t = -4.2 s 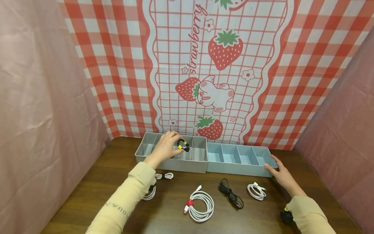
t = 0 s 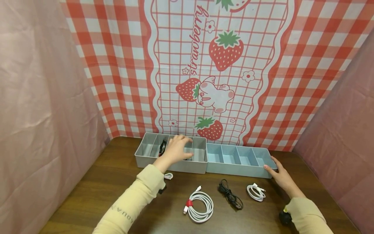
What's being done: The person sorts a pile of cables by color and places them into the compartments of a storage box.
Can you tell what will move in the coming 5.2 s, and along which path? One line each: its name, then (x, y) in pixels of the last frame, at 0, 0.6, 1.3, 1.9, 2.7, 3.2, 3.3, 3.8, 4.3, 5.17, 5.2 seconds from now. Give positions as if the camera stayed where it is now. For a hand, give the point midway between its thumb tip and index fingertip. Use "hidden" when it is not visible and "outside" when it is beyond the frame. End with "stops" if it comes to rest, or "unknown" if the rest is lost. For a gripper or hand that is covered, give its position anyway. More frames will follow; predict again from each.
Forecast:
left hand: (197, 147) (205, 150) (217, 164) (226, 177) (225, 182) (226, 185) (226, 185) (226, 189) (225, 190) (222, 193) (222, 193)

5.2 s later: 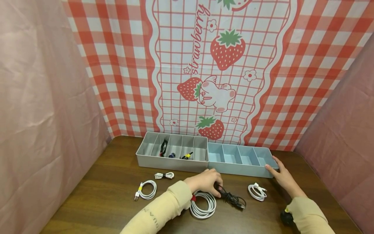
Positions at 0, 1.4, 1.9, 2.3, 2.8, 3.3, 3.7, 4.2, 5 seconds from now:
black bundled cable: (230, 197) (230, 196) (228, 193) (227, 190) (225, 186) (222, 180) (220, 175) (217, 168) (208, 150)
left hand: (223, 193) (226, 189) (227, 186) (227, 184) (225, 181) (222, 175) (221, 170) (218, 162) (208, 146)

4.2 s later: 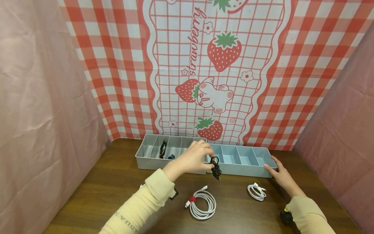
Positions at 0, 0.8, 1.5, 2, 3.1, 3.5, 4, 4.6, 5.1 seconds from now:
black bundled cable: (216, 168) (207, 150) (199, 145) (196, 146) (196, 154) stops
left hand: (217, 163) (207, 146) (199, 142) (197, 142) (199, 151) (198, 151) (195, 148) (186, 142) (173, 139)

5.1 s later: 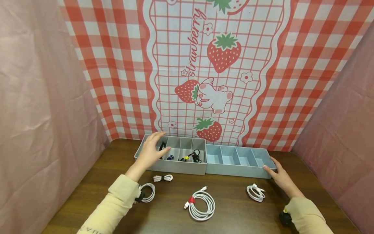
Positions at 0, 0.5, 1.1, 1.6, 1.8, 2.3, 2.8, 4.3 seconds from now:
left hand: (172, 140) (157, 142) (146, 149) stops
right hand: (270, 161) (270, 161) (270, 161) (270, 161) (270, 161) (274, 162) (277, 164) (263, 185)

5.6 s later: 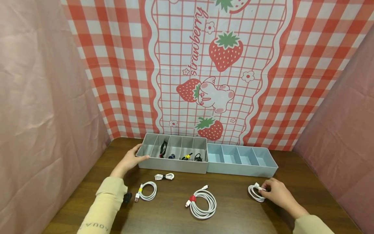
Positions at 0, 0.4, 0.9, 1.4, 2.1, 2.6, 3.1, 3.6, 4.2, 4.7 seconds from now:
small white coiled cable: (257, 192) (256, 190) (257, 188) (257, 184) (255, 172) (252, 163) (248, 156) (241, 151) (233, 149) (228, 147)
right hand: (263, 190) (263, 188) (262, 184) (262, 180) (261, 168) (258, 160) (255, 153) (248, 148) (239, 145) (234, 144)

